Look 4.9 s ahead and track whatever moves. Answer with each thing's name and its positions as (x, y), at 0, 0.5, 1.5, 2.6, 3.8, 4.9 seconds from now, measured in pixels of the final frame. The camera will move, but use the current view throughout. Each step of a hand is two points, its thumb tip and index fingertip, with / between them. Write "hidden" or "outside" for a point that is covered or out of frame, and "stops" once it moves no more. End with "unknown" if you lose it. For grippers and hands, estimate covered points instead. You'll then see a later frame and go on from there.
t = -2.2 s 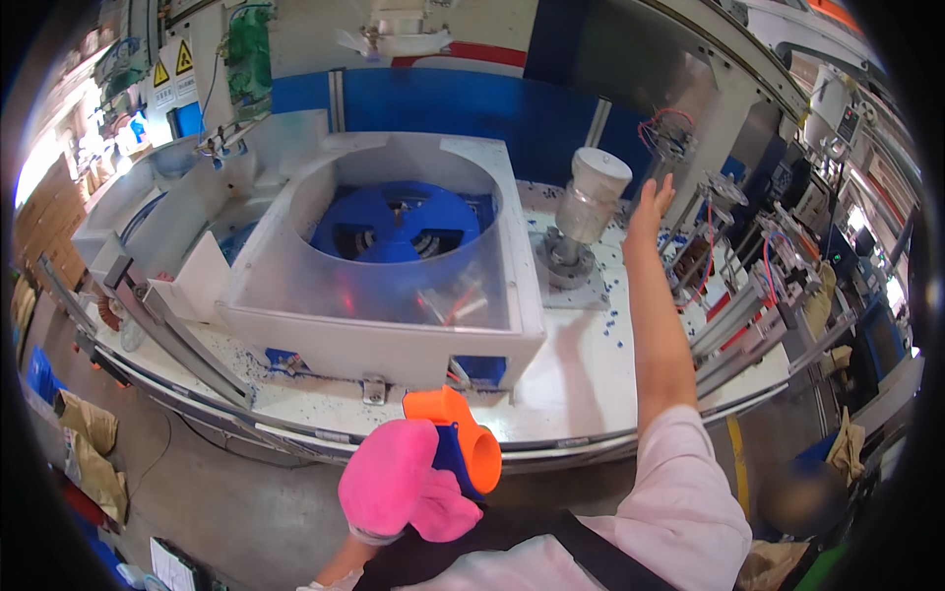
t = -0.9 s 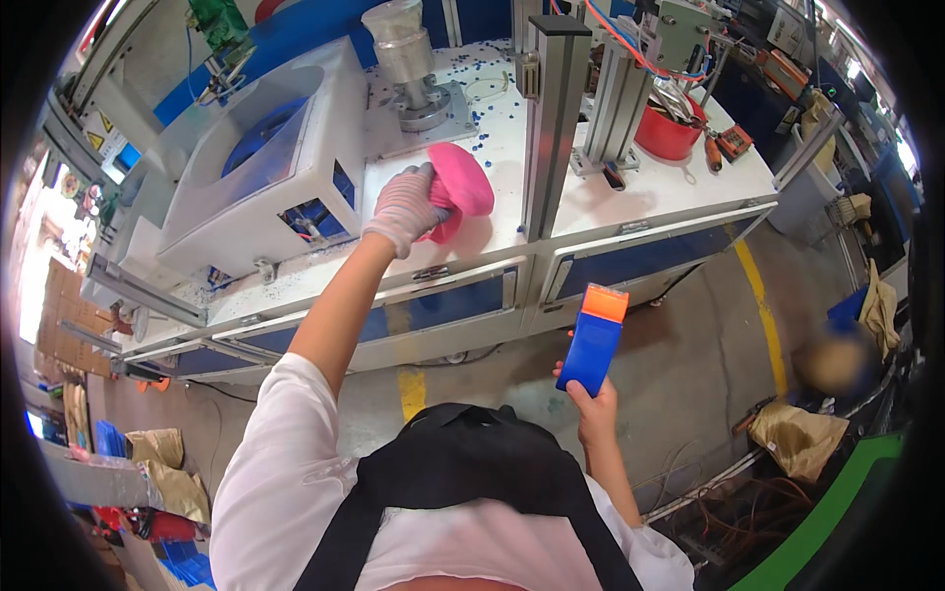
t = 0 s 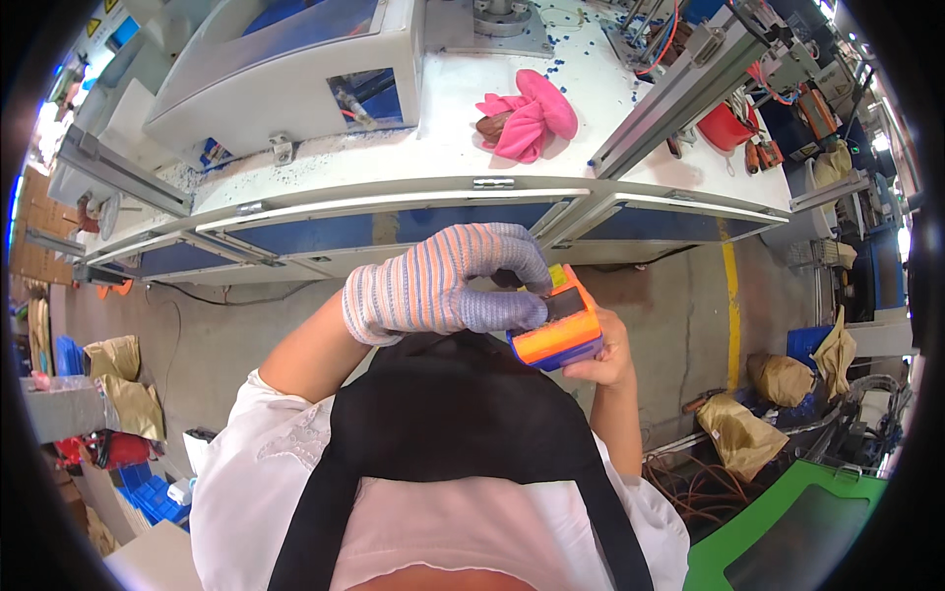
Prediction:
blue and orange tape dispenser: (557, 321) (525, 336) (550, 354) (540, 396) (531, 349) (521, 325)
strip of clear tape: hidden hidden hidden hidden (457, 274) (471, 294)
left hand: (534, 316)/(539, 290) (492, 302)/(496, 298) (515, 353)/(531, 327) (493, 385)/(508, 367) (392, 226)/(419, 231) (427, 274)/(442, 269)
right hand: (562, 379)/(552, 331) (542, 386)/(540, 348) (539, 405)/(522, 334) (514, 441)/(508, 382) (520, 386)/(532, 336) (513, 353)/(529, 329)

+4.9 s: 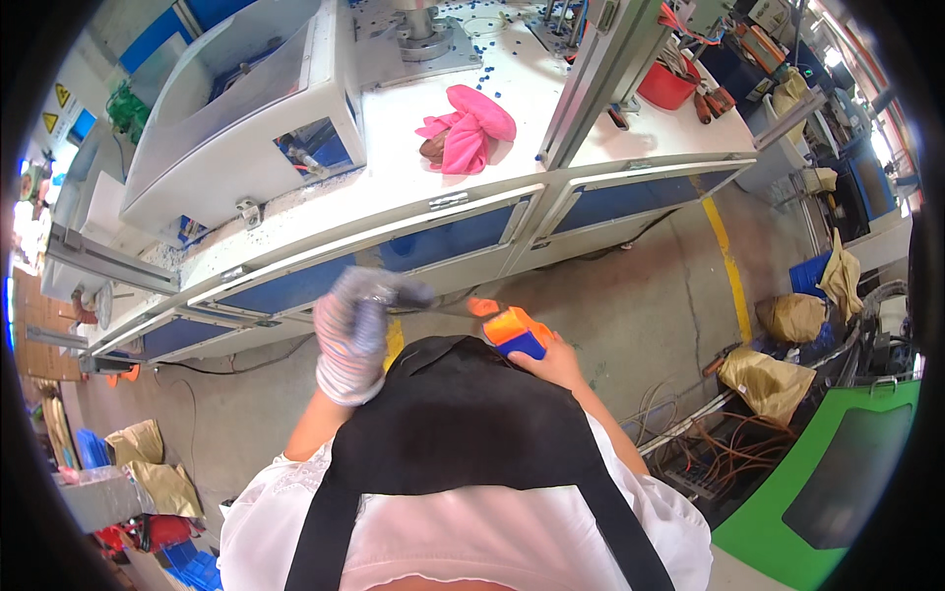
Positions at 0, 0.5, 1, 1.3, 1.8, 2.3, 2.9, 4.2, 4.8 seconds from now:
pink cloth-covered hand tool: (467, 129) (467, 129) (467, 129) (461, 127) (472, 119) (439, 211) (378, 373) (236, 545) (187, 520)
blue and orange tape dispenser: (514, 329) (623, 264) (595, 128) (603, 133) (603, 133) (603, 133) (603, 133) (603, 133) hidden
strip of clear tape: (436, 307) (425, 294) (356, 323) (332, 334) (292, 353) (294, 371) (322, 574) (243, 546) (204, 516)
left hand: (390, 297)/(406, 291) (427, 290)/(431, 282) (356, 326)/(354, 311) (333, 337)/(331, 325) (298, 348)/(299, 340) (295, 365)/(300, 354) (340, 559)/(327, 544) (263, 539)/(232, 542) (207, 528)/(191, 537)
right hand: (510, 357)/(521, 331) (604, 279)/(630, 262) (607, 133)/(624, 127) (481, 140)/(483, 151) (491, 132)/(492, 126) (468, 201)/(449, 181) (366, 346)/(349, 346) (239, 515)/(249, 525) (203, 510)/(211, 518)

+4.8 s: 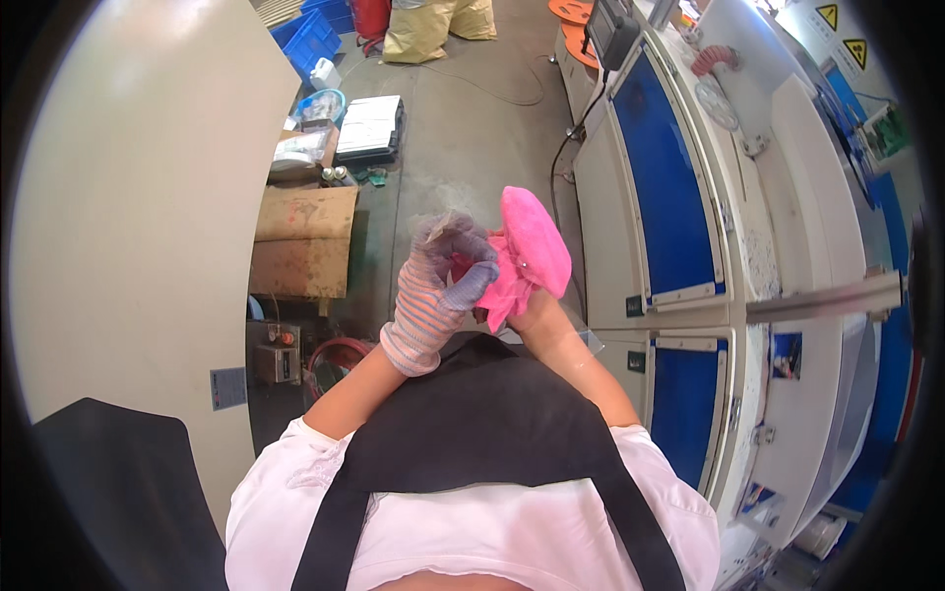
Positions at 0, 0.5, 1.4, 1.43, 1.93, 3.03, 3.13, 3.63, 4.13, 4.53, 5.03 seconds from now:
pink cloth-covered hand tool: (520, 259) (586, 158) (530, 137) (527, 137) (508, 125) (513, 142) (516, 146) (492, 107) (463, 96) (464, 81) (472, 97)
strip of clear tape: (524, 303) (585, 210) (529, 194) (526, 193) (525, 192) (531, 215) (535, 220) (519, 188) (503, 157) (500, 152) (505, 161)
left hand: (489, 277)/(470, 224) (546, 201)/(529, 148) (503, 176)/(484, 145) (501, 176)/(482, 145) (489, 165)/(479, 129) (486, 155)/(473, 141) (471, 143)/(453, 124) (506, 167)/(497, 141) (465, 140)/(491, 160) (459, 131)/(498, 145) (455, 140)/(497, 146)
right hand: (506, 253)/(478, 240) (557, 172)/(528, 176) (527, 154)/(500, 152) (527, 152)/(499, 152) (508, 150)/(492, 152) (530, 139)/(502, 121) (533, 139)/(510, 122) (508, 138)/(484, 142) (499, 161)/(509, 142) (504, 162)/(508, 144) (511, 162)/(500, 160)

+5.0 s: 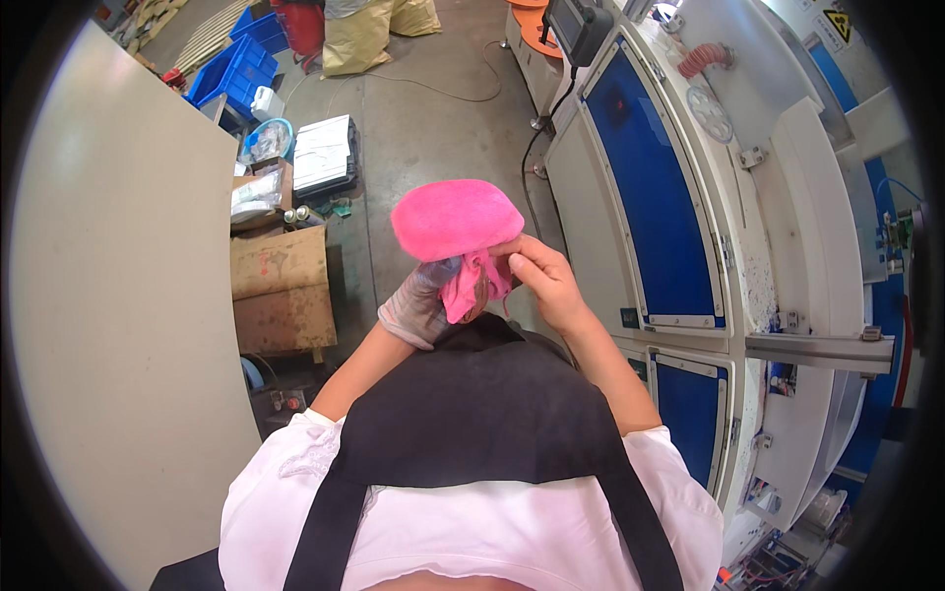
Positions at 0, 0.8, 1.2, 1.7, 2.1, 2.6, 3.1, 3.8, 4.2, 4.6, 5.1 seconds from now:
pink cloth-covered hand tool: (461, 238) (442, 225) (429, 226) (438, 233) (456, 244) (483, 245) (467, 245) (472, 251) (464, 243) (467, 248) (474, 252)
strip of clear tape: (499, 263) (497, 270) (498, 278) (523, 265) (517, 268) (530, 272) (506, 269) (503, 272) (481, 268) (483, 272) (490, 280)
left hand: (440, 264)/(484, 236) (444, 247)/(458, 213) (434, 251)/(442, 215) (453, 259)/(448, 219) (451, 278)/(477, 247) (482, 275)/(486, 236) (427, 241)/(490, 228) (453, 250)/(454, 236) (485, 288)/(463, 239) (469, 275)/(447, 254) (476, 278)/(462, 271)
right hand: (506, 262)/(491, 255) (499, 277)/(512, 254) (515, 293)/(526, 291) (563, 259)/(570, 257) (538, 246)/(544, 248) (531, 243)/(532, 243) (513, 242)/(514, 242) (529, 258)/(528, 267) (500, 267)/(499, 274) (496, 271)/(495, 279) (505, 281)/(504, 286)

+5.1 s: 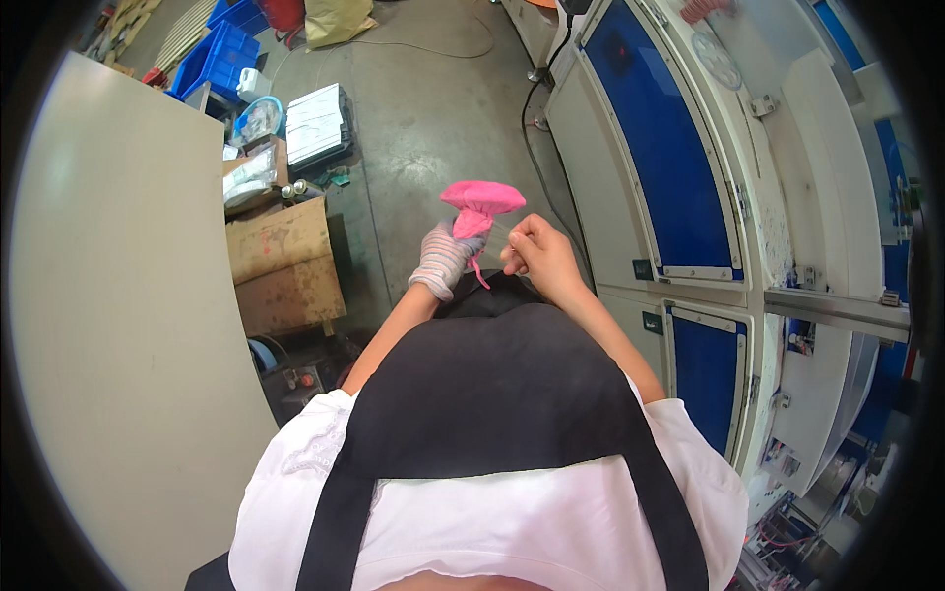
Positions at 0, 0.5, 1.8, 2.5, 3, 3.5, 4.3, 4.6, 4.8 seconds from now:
pink cloth-covered hand tool: (478, 207) (498, 209) (498, 207) (480, 213) (467, 213) (472, 221) (488, 213) (475, 194) (485, 187)
strip of clear tape: (498, 235) (514, 235) (500, 244) (487, 260) (486, 257) (492, 258) (495, 245) (494, 223) (510, 219)
left hand: (483, 234)/(468, 228) (498, 239)/(494, 232) (502, 226)/(507, 210) (494, 218)/(495, 204) (482, 218)/(472, 202) (479, 228)/(479, 198) (472, 208)/(515, 196) (468, 190)/(499, 179) (492, 193)/(499, 177)
right hand: (514, 235)/(513, 241) (533, 232)/(533, 238) (504, 229)/(505, 232) (492, 245)/(498, 247) (499, 247)/(504, 247) (497, 232)/(497, 229) (511, 218)/(510, 205) (522, 236)/(531, 200) (492, 242)/(512, 186)

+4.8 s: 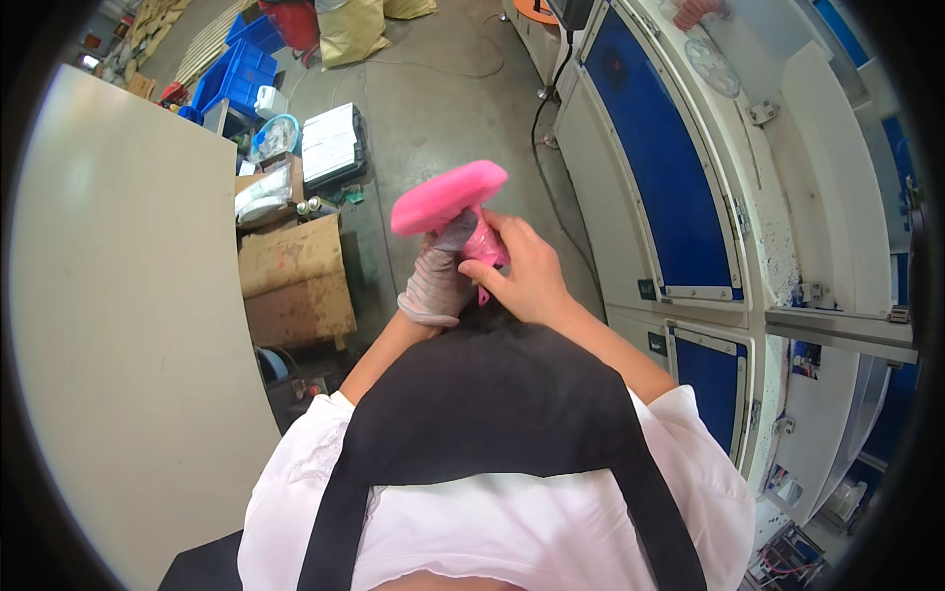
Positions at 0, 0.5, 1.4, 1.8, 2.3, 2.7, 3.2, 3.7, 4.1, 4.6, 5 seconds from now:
pink cloth-covered hand tool: (459, 213) (488, 195) (425, 153) (467, 26) outside outside outside outside outside outside outside
strip of clear tape: (484, 244) (493, 218) (459, 79) (448, 40) hidden hidden hidden hidden hidden outside outside
left hand: (462, 219)/(477, 202) (467, 212)/(488, 196) (426, 176)/(419, 175) (464, 59)/(433, 25) outside outside outside outside outside outside outside
right hand: (466, 266)/(488, 211) (494, 230)/(474, 208) (398, 180)/(412, 157) (464, 22)/(453, 23) outside outside outside outside outside outside outside

